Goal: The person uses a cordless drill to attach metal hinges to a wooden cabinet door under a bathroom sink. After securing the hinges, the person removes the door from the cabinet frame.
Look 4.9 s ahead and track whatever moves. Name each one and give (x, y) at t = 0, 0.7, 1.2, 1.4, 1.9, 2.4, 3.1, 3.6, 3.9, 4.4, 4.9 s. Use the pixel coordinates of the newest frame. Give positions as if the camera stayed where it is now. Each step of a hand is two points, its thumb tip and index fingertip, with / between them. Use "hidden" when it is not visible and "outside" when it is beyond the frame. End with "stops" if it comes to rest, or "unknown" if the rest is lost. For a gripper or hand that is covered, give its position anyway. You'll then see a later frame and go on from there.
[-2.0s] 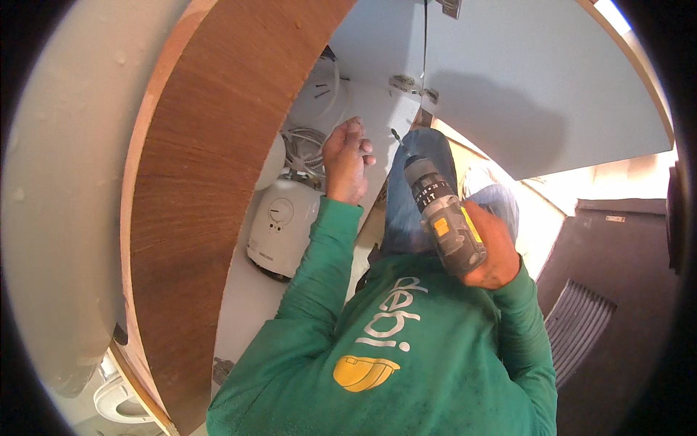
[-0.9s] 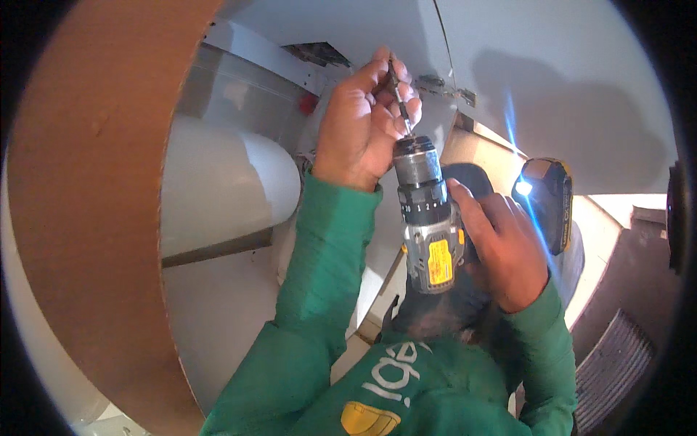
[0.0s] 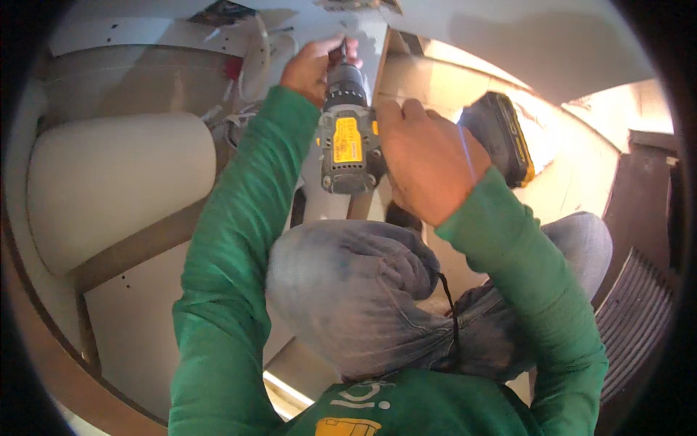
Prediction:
grey and yellow cordless drill: (352, 136) (339, 127) (331, 124) (325, 123) (318, 120) (314, 117) (309, 115) (306, 113) (306, 114) stops
left hand: (339, 34)/(347, 41) (331, 14)/(336, 19) (338, 16)/(342, 18) (328, 9)/(332, 12) (322, 10)/(327, 16) (328, 7)/(329, 16) (322, 2)/(328, 11) (318, 4)/(323, 11) (329, 5)/(337, 11) (325, 4)/(331, 10) (322, 9)/(326, 12)
right hand: (407, 166)/(396, 119) (370, 127)/(377, 112) (360, 127)/(371, 111) (353, 124)/(364, 106) (352, 132)/(360, 108) (346, 126)/(357, 105) (342, 131)/(349, 105) (339, 133)/(346, 106) (337, 134)/(347, 107) (343, 131)/(348, 109) (344, 130)/(349, 113)

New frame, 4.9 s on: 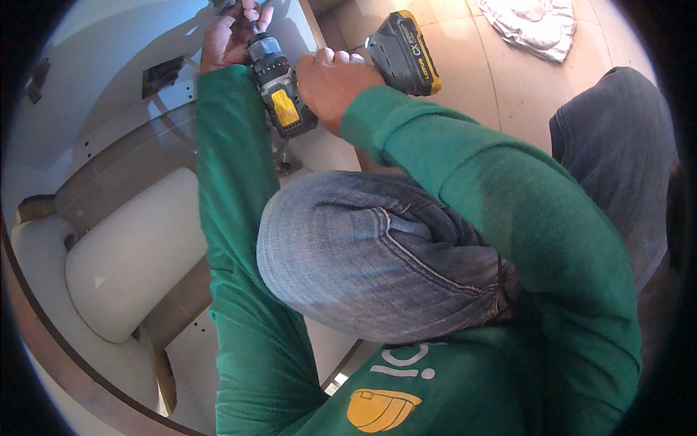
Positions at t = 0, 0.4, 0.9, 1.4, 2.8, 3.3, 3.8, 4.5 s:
grey and yellow cordless drill: (285, 98) (289, 97) (294, 92) (301, 88) (308, 86) (301, 84) stops
left hand: (238, 6)/(243, 5) (240, 4)/(245, 5) (247, 2)/(252, 1) outside (247, 4)/outside (322, 83)/(290, 78) (311, 72)/(284, 72) (314, 72)/(288, 71)
right hand: (328, 90)/(323, 71) (332, 91)/(323, 70) (340, 91)/(327, 66) (342, 89)/(332, 68) (349, 98)/(336, 65) (335, 86)/(332, 63) stops

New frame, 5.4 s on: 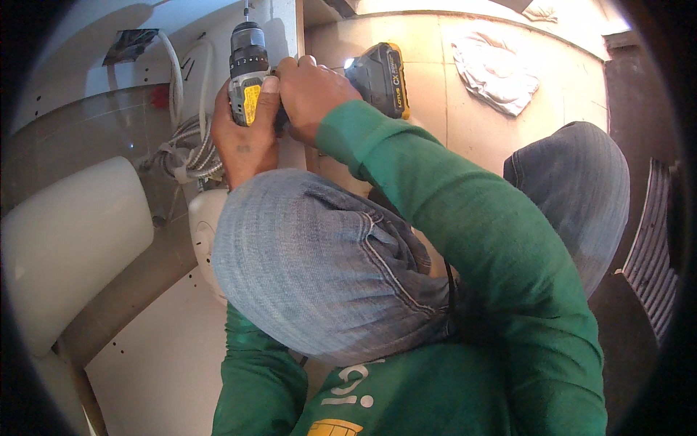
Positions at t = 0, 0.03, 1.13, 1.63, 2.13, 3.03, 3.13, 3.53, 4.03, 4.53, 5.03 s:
grey and yellow cordless drill: (251, 93) (251, 93) (240, 89) (239, 88) (229, 94) (218, 85) (219, 84) (236, 90) stops
left hand: (275, 80)/(259, 83) (276, 80)/(259, 83) (266, 76)/(245, 82) (267, 76)/(245, 80) (248, 81)/(238, 86) (243, 78)/(226, 79) (242, 78)/(229, 78) (259, 85)/(242, 86) stops
right hand: (285, 102)/(293, 81) (286, 101)/(294, 80) (268, 122)/(280, 86) (268, 121)/(279, 86) (267, 115)/(280, 82) (258, 118)/(270, 92) (255, 120)/(267, 92) (278, 108)/(286, 85) (274, 101)/(283, 81) (272, 105)/(282, 83) (275, 113)/(282, 84)

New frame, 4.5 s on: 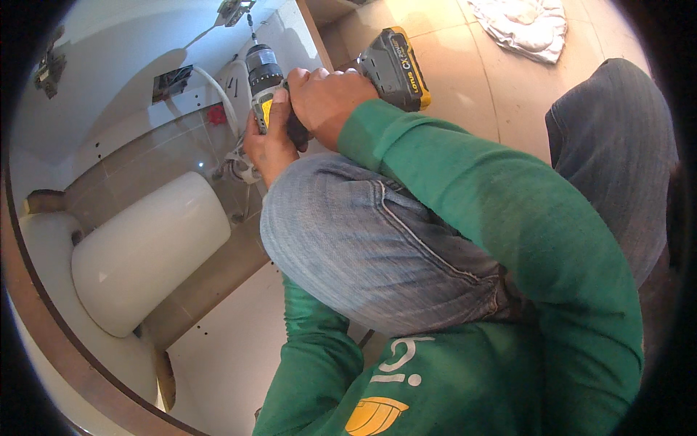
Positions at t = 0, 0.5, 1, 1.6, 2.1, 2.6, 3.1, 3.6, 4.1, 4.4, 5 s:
grey and yellow cordless drill: (267, 102) (269, 100) (247, 85) (250, 79) (245, 80) (246, 81) (245, 88) (245, 89) (342, 101) (383, 79) (393, 77)
left hand: (282, 88)/(279, 100) (284, 87)/(279, 97) (267, 79)/(265, 86) (269, 71)/(265, 82) (264, 72)/(263, 81) (265, 70)/(264, 79) (266, 81)/(260, 83) (264, 83)/(259, 86) (245, 49)/(249, 50) (245, 17)/(246, 21) (254, 14)/(258, 13)
right hand: (307, 103)/(310, 81) (313, 109)/(312, 82) (293, 125)/(299, 89) (288, 122)/(299, 82) (282, 120)/(295, 81) (284, 118)/(295, 81) (287, 129)/(295, 90) (284, 128)/(294, 90) (375, 112)/(369, 78) (414, 96)/(413, 77) (420, 102)/(420, 69)

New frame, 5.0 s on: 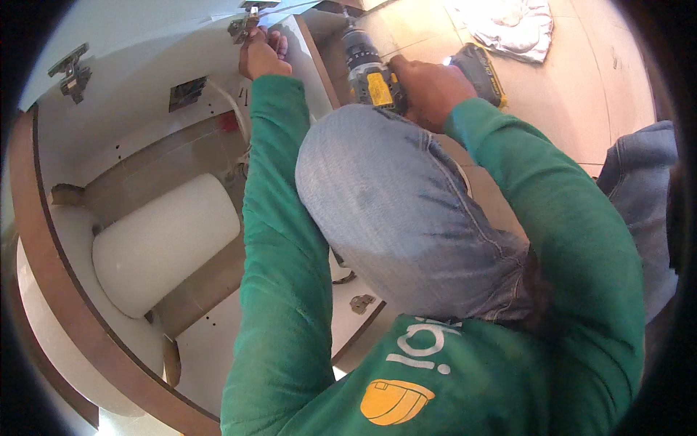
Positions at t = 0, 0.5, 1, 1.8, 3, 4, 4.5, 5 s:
grey and yellow cordless drill: (377, 84) (298, 103) (297, 101) (280, 95) (268, 95) (245, 89) (243, 91) (242, 96)
left hand: (253, 32)/(257, 31) (259, 39)/(278, 34) (259, 64)/(284, 62) (246, 56)/(273, 48) (240, 56)/(265, 47) (244, 88)/(243, 87) (245, 93)/(239, 89) (247, 100)/(240, 94)
right hand: (404, 105)/(402, 74) (341, 113)/(325, 79) (327, 126)/(317, 85) (315, 114)/(311, 79) (303, 119)/(303, 82) (276, 118)/(283, 99) (277, 123)/(283, 102) (278, 125)/(283, 107)

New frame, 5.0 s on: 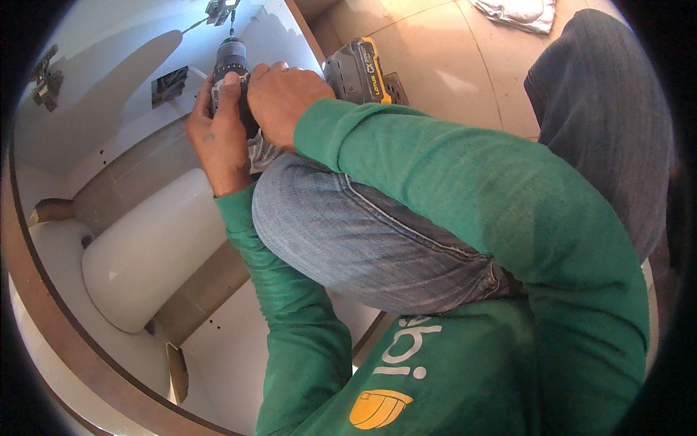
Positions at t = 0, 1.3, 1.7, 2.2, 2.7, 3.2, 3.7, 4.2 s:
grey and yellow cordless drill: (227, 74) (273, 88) (289, 89) (284, 89) (291, 92) stops
left hand: (231, 75)/(224, 73) (225, 16)/(241, 8) (231, 18)/(241, 10) stops
right hand: (268, 102)/(273, 83) (312, 95)/(298, 62) (317, 83)/(306, 60) (304, 78)/(291, 47) (311, 81)/(313, 66) stops

